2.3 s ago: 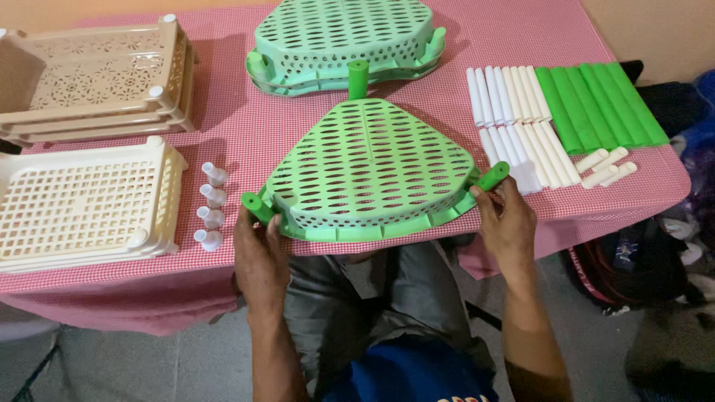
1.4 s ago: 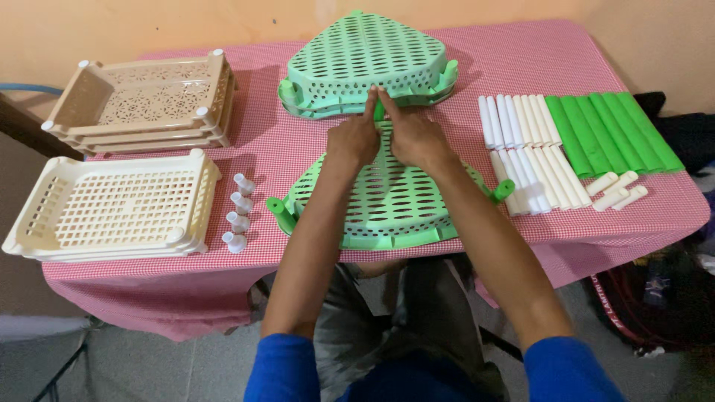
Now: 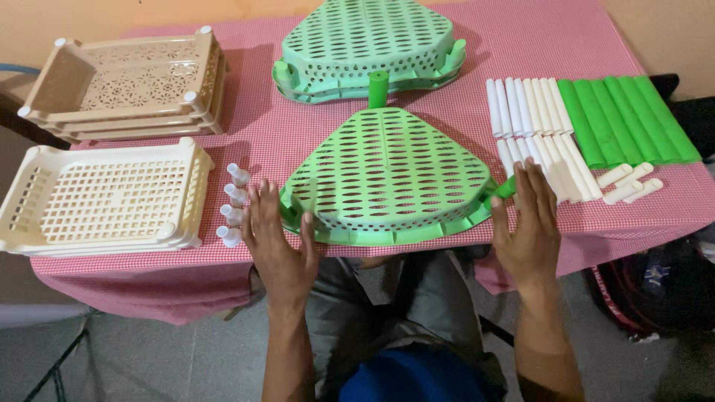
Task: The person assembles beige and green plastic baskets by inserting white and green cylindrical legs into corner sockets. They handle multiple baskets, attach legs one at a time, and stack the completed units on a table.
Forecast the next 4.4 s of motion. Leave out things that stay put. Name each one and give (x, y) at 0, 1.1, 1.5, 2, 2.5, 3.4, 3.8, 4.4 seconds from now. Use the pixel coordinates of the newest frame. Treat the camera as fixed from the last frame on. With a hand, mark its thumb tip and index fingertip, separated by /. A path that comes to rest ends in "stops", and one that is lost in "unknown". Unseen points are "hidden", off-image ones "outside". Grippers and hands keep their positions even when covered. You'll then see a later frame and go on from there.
left hand: (306, 217)/(274, 190) (323, 233)/(276, 211) (306, 249)/(255, 231) (387, 210)/(357, 173) (344, 185)/(327, 155) (291, 159)/(281, 134) (358, 219)/(297, 163) (359, 221)/(295, 165)
right hand: (495, 200)/(518, 167) (431, 225)/(403, 202) (422, 203)/(416, 181) (462, 155)/(478, 132) (461, 176)/(467, 147) (449, 224)/(484, 177) (442, 232)/(494, 158) (441, 229)/(493, 156)

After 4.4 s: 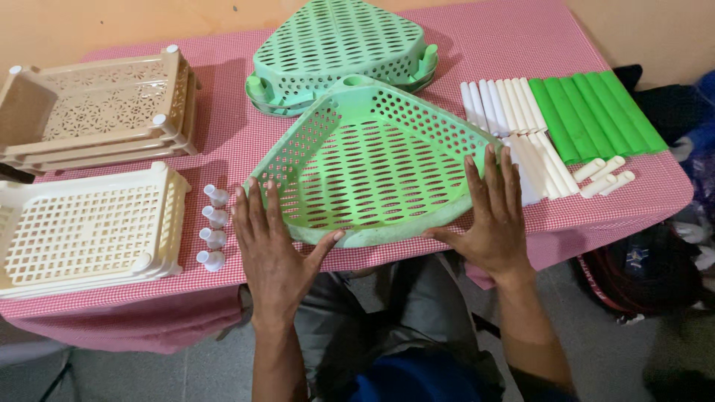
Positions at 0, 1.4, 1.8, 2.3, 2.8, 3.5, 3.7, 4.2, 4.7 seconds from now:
left hand: (341, 234)/(269, 183) (338, 212)/(272, 161) (336, 213)/(269, 163) (346, 222)/(290, 199) (344, 224)/(288, 178) (448, 211)/(419, 147) (552, 213)/(544, 140) (677, 165)/(676, 103) (649, 108)/(640, 77)
right hand: (424, 235)/(469, 160) (419, 221)/(467, 144) (418, 220)/(466, 143) (425, 217)/(472, 144) (425, 217)/(472, 148) (487, 198)/(542, 141) (572, 198)/(643, 153) (696, 178)/outside (684, 141)/(700, 117)

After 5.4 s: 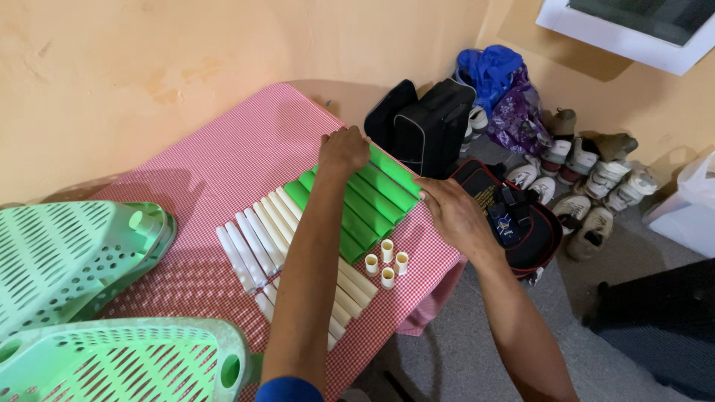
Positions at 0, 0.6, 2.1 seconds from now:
long green tube: (392, 168) (411, 162) (161, 397)
left hand: (366, 139)/(355, 138) (385, 123)/(358, 102) outside/(89, 362)
right hand: (421, 198)/(417, 180) (448, 194)/(445, 174) outside

